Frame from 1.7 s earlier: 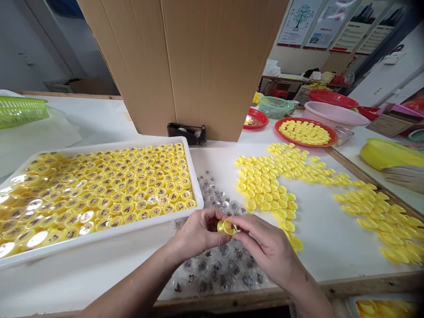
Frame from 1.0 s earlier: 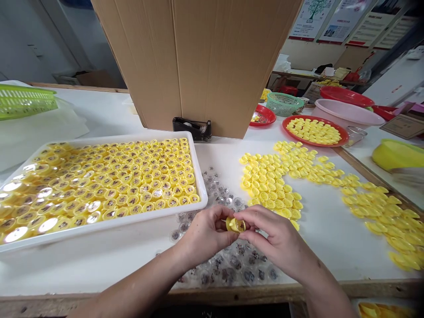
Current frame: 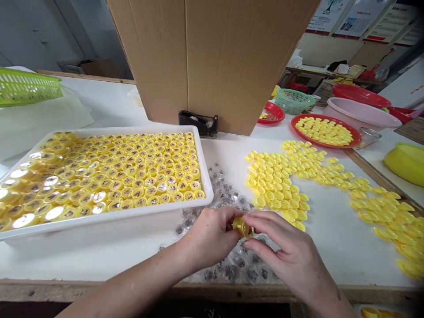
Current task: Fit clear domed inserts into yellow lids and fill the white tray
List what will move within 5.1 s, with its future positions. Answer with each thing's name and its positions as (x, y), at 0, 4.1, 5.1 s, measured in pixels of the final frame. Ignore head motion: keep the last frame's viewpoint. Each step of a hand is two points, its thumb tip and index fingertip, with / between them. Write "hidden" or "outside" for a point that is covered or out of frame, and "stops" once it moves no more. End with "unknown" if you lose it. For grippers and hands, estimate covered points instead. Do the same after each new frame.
clear domed insert: hidden (255, 229) (277, 242)
right hand: (250, 235)/(244, 221) (257, 233)/(255, 224) (274, 248)/(281, 235)

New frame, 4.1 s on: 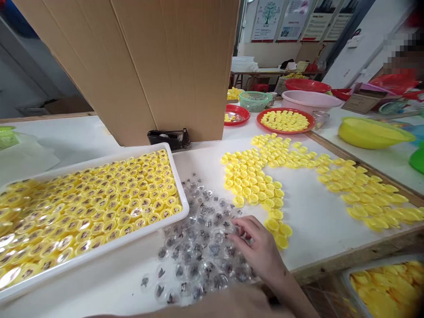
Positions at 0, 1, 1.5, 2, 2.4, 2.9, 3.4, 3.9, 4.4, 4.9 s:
yellow plastic lid: hidden (228, 217) (208, 230) (211, 234) (208, 236) (211, 242) (211, 240) (211, 237) (211, 239) (204, 237)
clear domed insert: (231, 229) (249, 236) (222, 234) (213, 234) (213, 238) (213, 242) (215, 240) (215, 238) (215, 240) (208, 241)
right hand: (234, 232)/(230, 224) (248, 243)/(252, 227) (221, 244)/(222, 226) (218, 236)/(208, 229) (213, 244)/(209, 235) (218, 247)/(207, 234) (221, 244)/(214, 234) (218, 243)/(212, 231) (218, 244)/(212, 231) (212, 242)/(205, 233)

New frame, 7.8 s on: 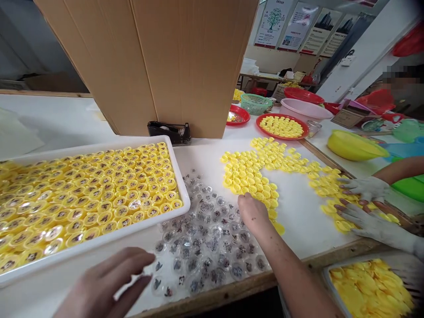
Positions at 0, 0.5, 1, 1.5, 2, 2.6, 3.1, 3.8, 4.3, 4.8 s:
yellow plastic lid: hidden hidden hidden (284, 229) (227, 244) (210, 233) (211, 233) (208, 234) stops
clear domed insert: hidden hidden hidden hidden hidden (240, 232) (225, 229) (211, 235) stops
right hand: (248, 207)/(241, 208) (293, 219)/(290, 222) (295, 234)/(283, 225) (288, 233)/(284, 225) (234, 249)/(230, 237) (242, 233)/(240, 235) (227, 224)/(225, 228) (214, 239)/(207, 232) (212, 238)/(213, 226) (214, 237)/(206, 225)

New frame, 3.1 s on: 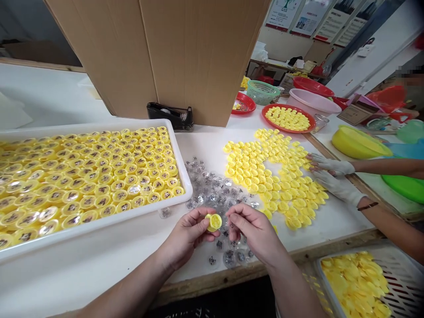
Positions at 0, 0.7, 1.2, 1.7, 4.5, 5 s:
clear domed insert: (229, 218) (215, 223) (216, 222) (214, 223) hidden hidden
left hand: (212, 220)/(215, 213) (212, 222)/(213, 212) (211, 225)/(212, 214) (212, 224)/(213, 212) outside (185, 233)/(190, 226)
right hand: (231, 213)/(229, 217) (218, 228)/(211, 221) (215, 227)/(216, 215) (217, 226)/(210, 214) unknown

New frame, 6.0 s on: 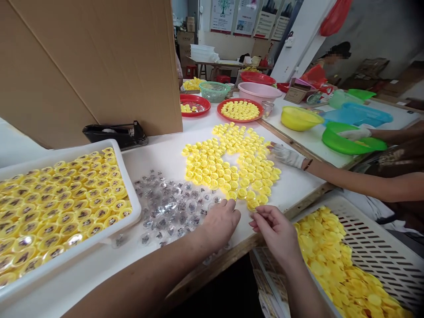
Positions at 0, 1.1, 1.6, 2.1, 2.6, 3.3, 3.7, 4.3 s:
yellow plastic lid: hidden (185, 228) (178, 228) (177, 232) (178, 232) (177, 230) (175, 232) (171, 231)
clear domed insert: hidden (187, 218) (179, 228) (181, 231) (182, 231) (181, 232) (179, 233) (175, 233)
left hand: (233, 220)/(234, 220) (185, 241)/(191, 218) (180, 238)/(184, 219) (172, 244)/(186, 235) (179, 249)/(189, 223) (176, 235)/(181, 219) (175, 237)/(178, 222) (175, 238)/(178, 222)
right hand: (253, 213)/(255, 210) (192, 230)/(187, 219) (184, 231)/(178, 224) (187, 233)/(175, 229) (187, 233)/(177, 227) (185, 236)/(177, 226) (183, 237)/(176, 228) (181, 233)/(174, 226)

